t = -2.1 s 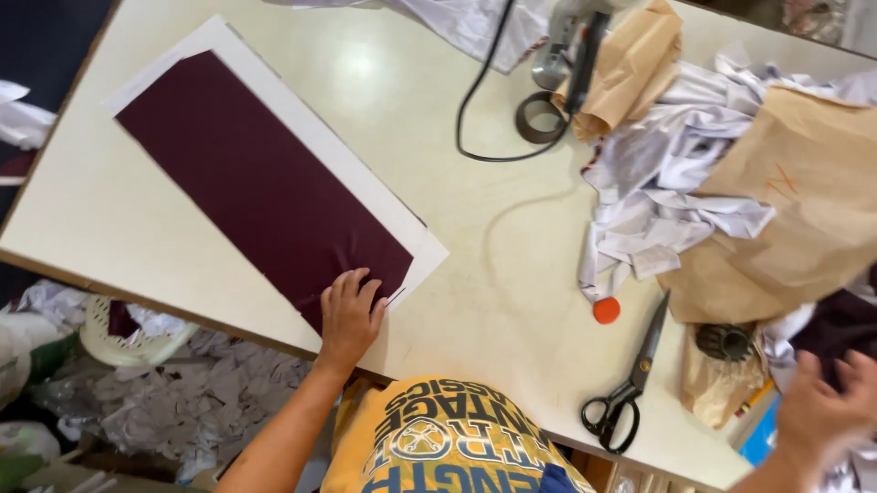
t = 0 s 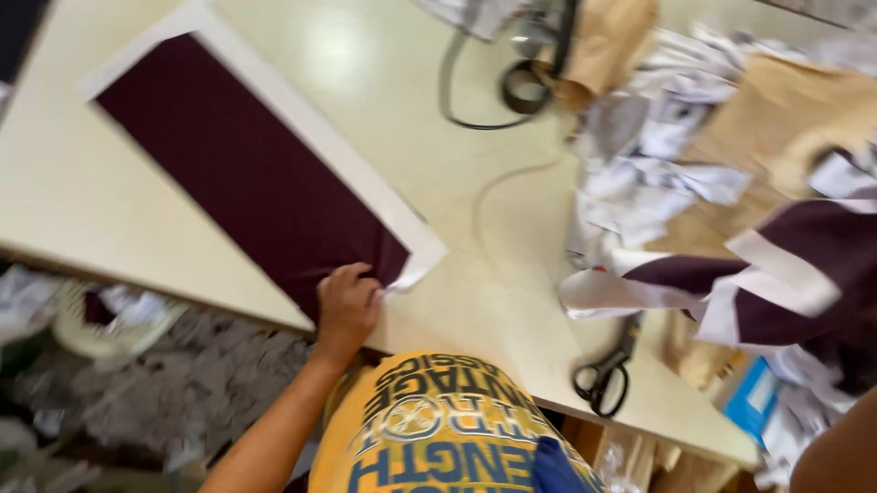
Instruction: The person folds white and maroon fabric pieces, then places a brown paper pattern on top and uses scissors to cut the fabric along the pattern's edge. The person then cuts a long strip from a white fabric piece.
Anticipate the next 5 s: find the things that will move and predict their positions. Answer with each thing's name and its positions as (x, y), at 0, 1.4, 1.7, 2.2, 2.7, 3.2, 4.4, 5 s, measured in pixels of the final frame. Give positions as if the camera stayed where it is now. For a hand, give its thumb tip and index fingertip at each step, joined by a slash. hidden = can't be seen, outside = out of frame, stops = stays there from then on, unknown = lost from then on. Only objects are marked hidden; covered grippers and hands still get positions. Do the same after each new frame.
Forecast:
white and maroon fabric piece: (260, 171) (224, 164) (223, 160) (220, 148) (221, 144) (210, 133) (206, 83) (190, 86)
white and maroon fabric piece: hidden (582, 261) (582, 261) (582, 261) (582, 261) (582, 261) (582, 261) (366, 233)
left hand: (378, 291)/(375, 288) (206, 164)/(200, 153) (221, 189)/(217, 189) (149, 145)/(159, 156) (145, 131)/(154, 140) (208, 155)/(207, 132) (249, 144)/(253, 120) (336, 271)/(344, 256)

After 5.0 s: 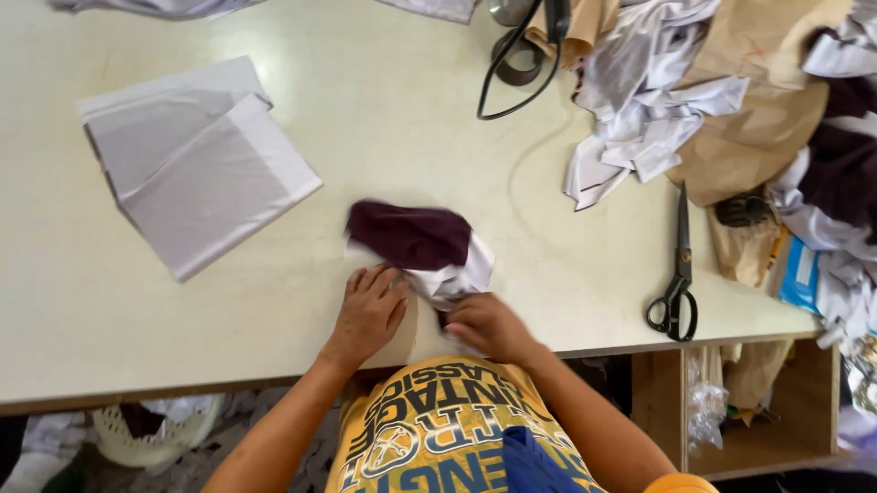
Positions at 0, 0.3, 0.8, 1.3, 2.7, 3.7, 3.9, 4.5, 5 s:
white and maroon fabric piece: (425, 253) (435, 266) (347, 298) (371, 294) (456, 194) (410, 246) (404, 230) (391, 217) (387, 209)
round orange tailor's chalk: hidden hidden (475, 246) (528, 217) stops
left hand: (407, 299)/(409, 283) (404, 286)/(401, 271) (253, 310)/(267, 304) (408, 358)/(406, 355) outside/(288, 481) (390, 355)/(392, 368) (326, 243)/(323, 237) (295, 202)/(297, 206) (280, 181)/(281, 189)
right hand: (447, 329)/(444, 321) (498, 261)/(494, 247) (486, 254)/(476, 241) (441, 324)/(426, 268) (852, 160)/(784, 174) (530, 258)/(528, 252) (451, 168)/(454, 168) (422, 124)/(425, 123) (401, 100)/(406, 100)

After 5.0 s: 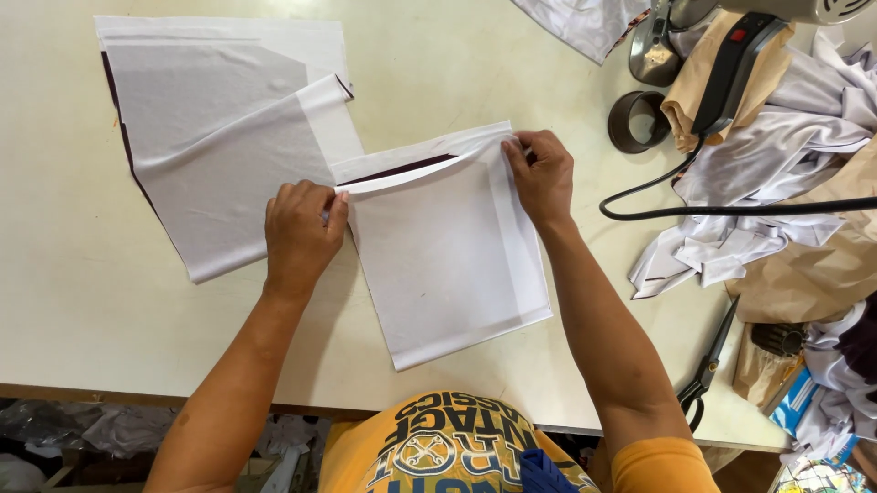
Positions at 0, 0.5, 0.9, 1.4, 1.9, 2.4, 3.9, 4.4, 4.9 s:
white and maroon fabric piece: (226, 137) (226, 137) (242, 153) (229, 307) (258, 306) (267, 364) (404, 255) (405, 258) (409, 260)
white and maroon fabric piece: (445, 246) (462, 258) (493, 271) (463, 199) (456, 191) stops
left hand: (342, 196)/(338, 200) (426, 326)/(431, 308) (257, 249)/(243, 214) (273, 385)/(258, 361) (255, 206)/(242, 205) (173, 306)/(165, 299) (394, 152)/(388, 150) (386, 144)/(382, 141) (384, 147)/(379, 145)
right hand: (506, 141)/(511, 141) (460, 331)/(471, 287) (473, 318)/(484, 275) (402, 233)/(410, 176) (376, 310)/(371, 280) (353, 363)/(357, 354) (484, 336)/(475, 329) (511, 286)/(509, 286) (505, 293)/(511, 289)

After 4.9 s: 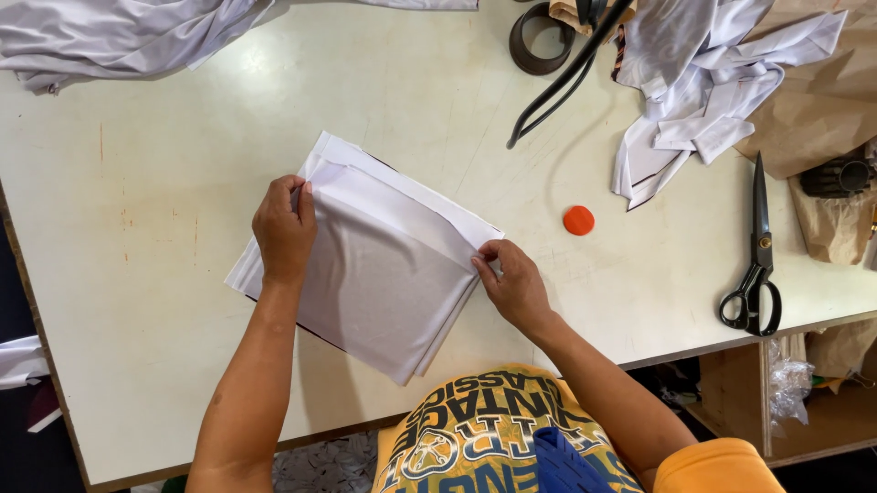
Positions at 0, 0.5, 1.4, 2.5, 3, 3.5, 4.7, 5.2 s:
white and maroon fabric piece: (373, 267) (379, 254) (368, 254) (373, 276) (385, 281) (382, 274) (301, 259) (301, 259)
left hand: (303, 183)/(301, 184) (320, 173)/(318, 174) (424, 362)/(419, 360) (381, 342)/(369, 311) (351, 177)/(344, 174) (350, 168)/(347, 167) (318, 254)/(310, 214) (308, 292)/(275, 254)
right hand: (476, 260)/(481, 253) (500, 238)/(507, 226) (501, 244)/(509, 225) (442, 336)/(435, 286) (428, 323)/(429, 270) (427, 322)/(428, 269) (429, 310)/(427, 260) (609, 118)/(627, 88)

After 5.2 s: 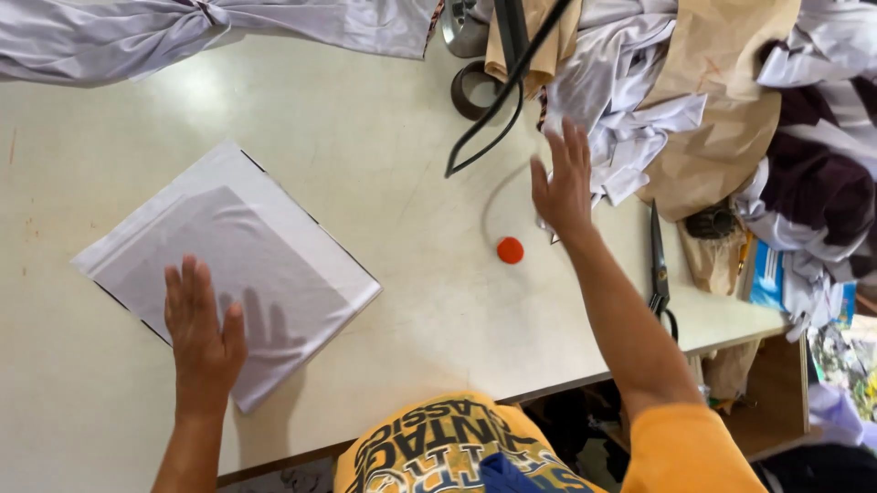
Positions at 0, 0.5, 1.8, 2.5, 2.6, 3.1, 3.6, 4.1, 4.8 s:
small brown paper pattern: (532, 44) (559, 145) (573, 227) (560, 159) stops
large brown paper pattern with orange mark: (713, 103) (713, 103) (713, 103) outside outside outside (390, 405) (367, 371) (382, 364)
right hand: (532, 163)/(545, 139) (598, 196)/(600, 194) (772, 145)/(801, 142) outside (807, 265)/(768, 259) (697, 447)/(685, 453) (481, 354)/(481, 336) (432, 371)/(436, 369) (499, 309)/(476, 303)

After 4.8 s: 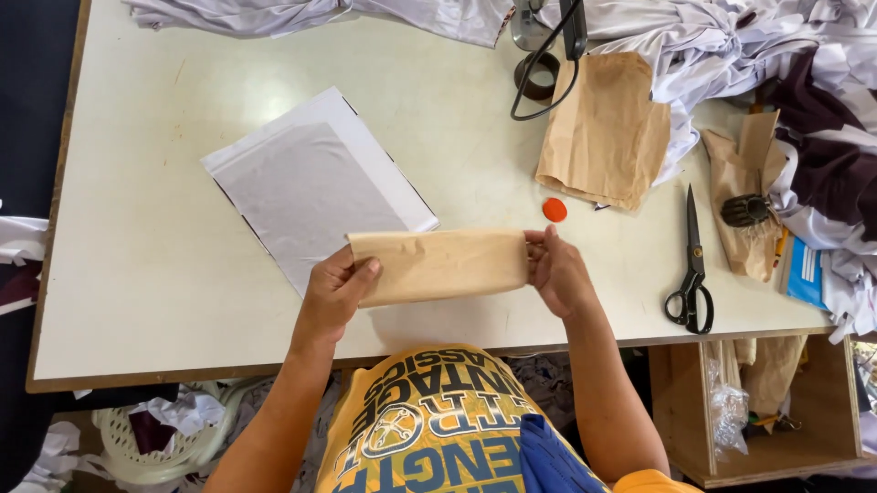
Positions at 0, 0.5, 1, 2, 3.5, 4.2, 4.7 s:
large brown paper pattern with orange mark: (438, 264) (428, 280) (419, 259) (459, 245) (422, 249) (412, 253) (412, 251)
left hand: (372, 263)/(379, 257) (344, 281)/(348, 276) (332, 264)/(325, 272) (376, 234)/(371, 224) (403, 262)/(390, 255) (367, 251)/(363, 241) (354, 238)/(352, 253)
right hand: (546, 229)/(525, 226) (518, 259)/(517, 243) (522, 254)/(519, 255) (521, 177)/(520, 187) (445, 250)/(440, 239) (455, 220)/(461, 211) (451, 203)/(457, 204)

